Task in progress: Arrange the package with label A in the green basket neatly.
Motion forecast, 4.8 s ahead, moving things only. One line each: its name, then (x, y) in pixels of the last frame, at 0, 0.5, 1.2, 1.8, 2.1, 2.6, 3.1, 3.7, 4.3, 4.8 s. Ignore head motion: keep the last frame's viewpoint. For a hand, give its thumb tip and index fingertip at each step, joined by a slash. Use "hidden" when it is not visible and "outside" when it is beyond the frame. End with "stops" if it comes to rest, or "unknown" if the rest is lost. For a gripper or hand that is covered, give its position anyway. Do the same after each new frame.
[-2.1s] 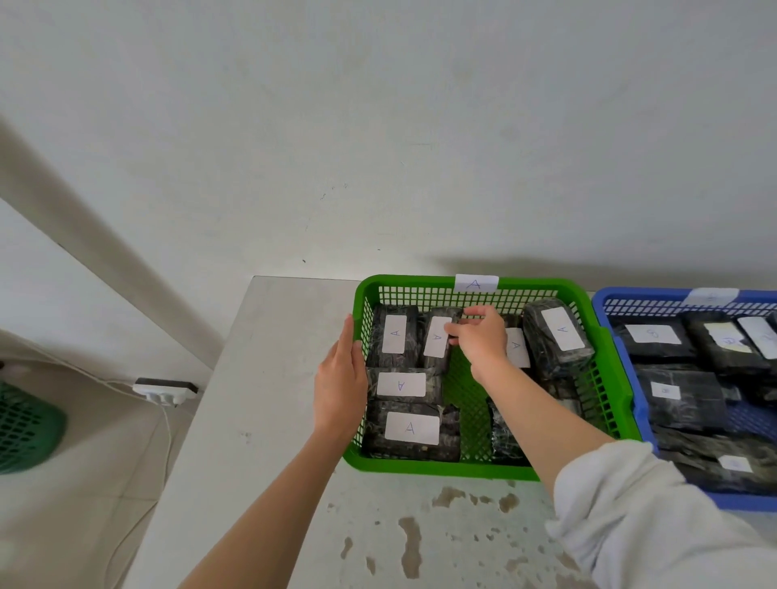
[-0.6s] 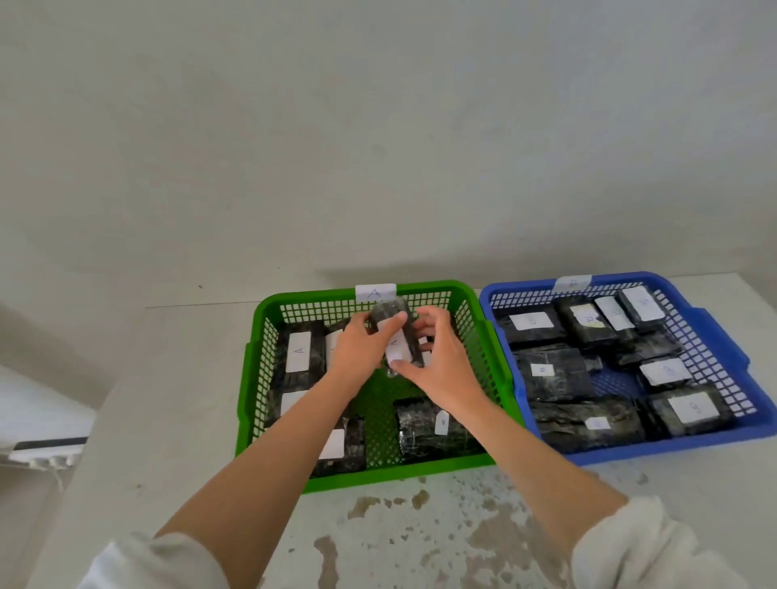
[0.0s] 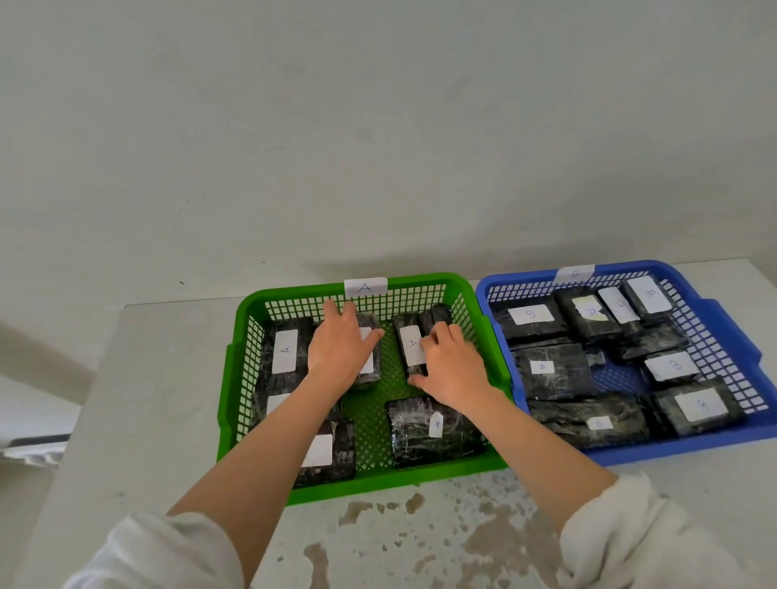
shiny crinkled black package with small label: (431, 429) (431, 428) (394, 419) (392, 403) (424, 363) (472, 322) (403, 418) (420, 403) (381, 429) (384, 433)
slim black package with long label A: hidden hidden hidden (438, 444) (438, 444) (422, 430) (308, 353) (330, 376) stops
left hand: (379, 325)/(347, 307) (372, 323)/(355, 310) (257, 356)/(234, 319) (248, 366)/(232, 335) (404, 396)/(396, 399) (416, 430)/(407, 415) (307, 363)/(299, 368) (326, 383)/(319, 387) (324, 384)/(318, 389) (330, 387)/(322, 392)
right hand: (407, 370)/(425, 337) (417, 426)/(406, 395) (390, 461)/(383, 420) (387, 418)/(379, 402) (428, 338)/(432, 338) (498, 303)/(490, 303) (404, 389)/(405, 394) (415, 385)/(432, 379) (386, 430)/(397, 426) (387, 378)/(399, 386)

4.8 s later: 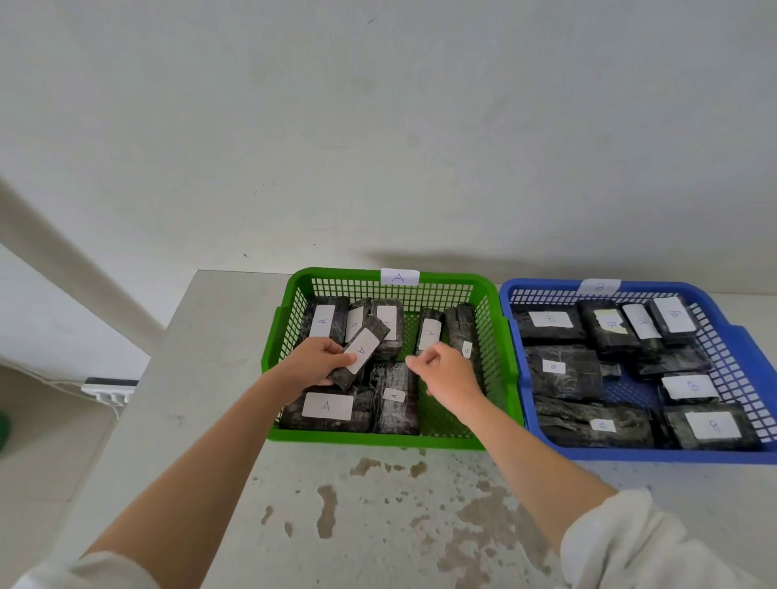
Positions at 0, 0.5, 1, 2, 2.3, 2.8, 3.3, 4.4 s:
slim black package with long label A: (359, 351) (417, 339) (423, 376) (383, 392) stops
small narrow black package with label A: (429, 334) (429, 334) (429, 334) (427, 333) (424, 334) (424, 330) (421, 358) (436, 399)
left hand: (356, 354)/(349, 359) (345, 334)/(346, 331) (351, 344)/(350, 344) (277, 330)/(269, 299) stops
right hand: (407, 354)/(417, 364) (422, 334)/(418, 332) (425, 366)/(423, 361) (420, 347)/(426, 327) (427, 345)/(429, 328) (416, 351)/(414, 335) (422, 373)/(434, 350) (457, 369)/(454, 330)

